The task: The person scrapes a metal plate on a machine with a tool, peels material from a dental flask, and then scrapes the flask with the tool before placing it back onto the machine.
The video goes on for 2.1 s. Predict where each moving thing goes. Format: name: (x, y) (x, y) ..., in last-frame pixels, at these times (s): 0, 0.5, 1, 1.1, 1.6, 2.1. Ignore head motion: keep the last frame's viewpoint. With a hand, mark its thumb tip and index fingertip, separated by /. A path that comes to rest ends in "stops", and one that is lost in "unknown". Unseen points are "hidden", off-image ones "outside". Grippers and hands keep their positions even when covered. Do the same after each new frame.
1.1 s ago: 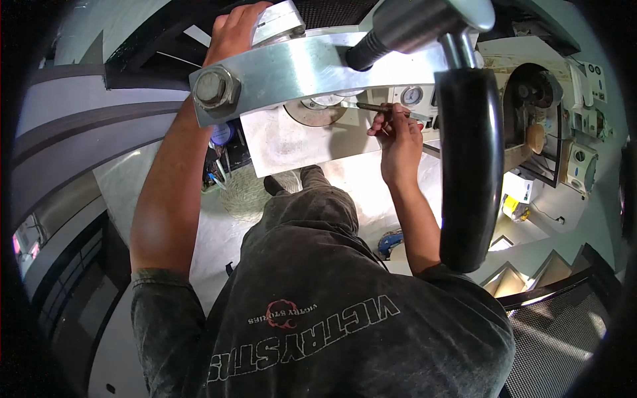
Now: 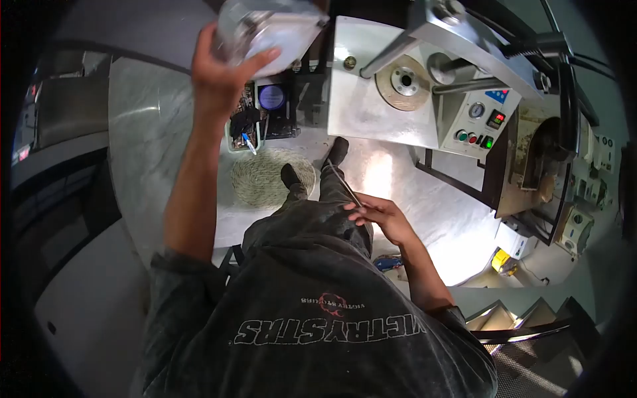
metal dental flask: (271, 35) (178, 229) (247, 191) (309, 201) (434, 171) (411, 144)
thin metal scraping tool: (345, 186) (242, 122) hidden hidden hidden hidden
left hand: (271, 51)/(239, 23) (185, 250)/(157, 236) (226, 228)/(220, 190) (255, 252)/(259, 188) (396, 163)/(407, 133) (394, 141)/(421, 161)
right hand: (360, 203)/(349, 190) (247, 133)/(246, 120) (284, 199)/(271, 177) (342, 189)/(322, 167) (426, 199)/(486, 168) (434, 146)/(465, 166)

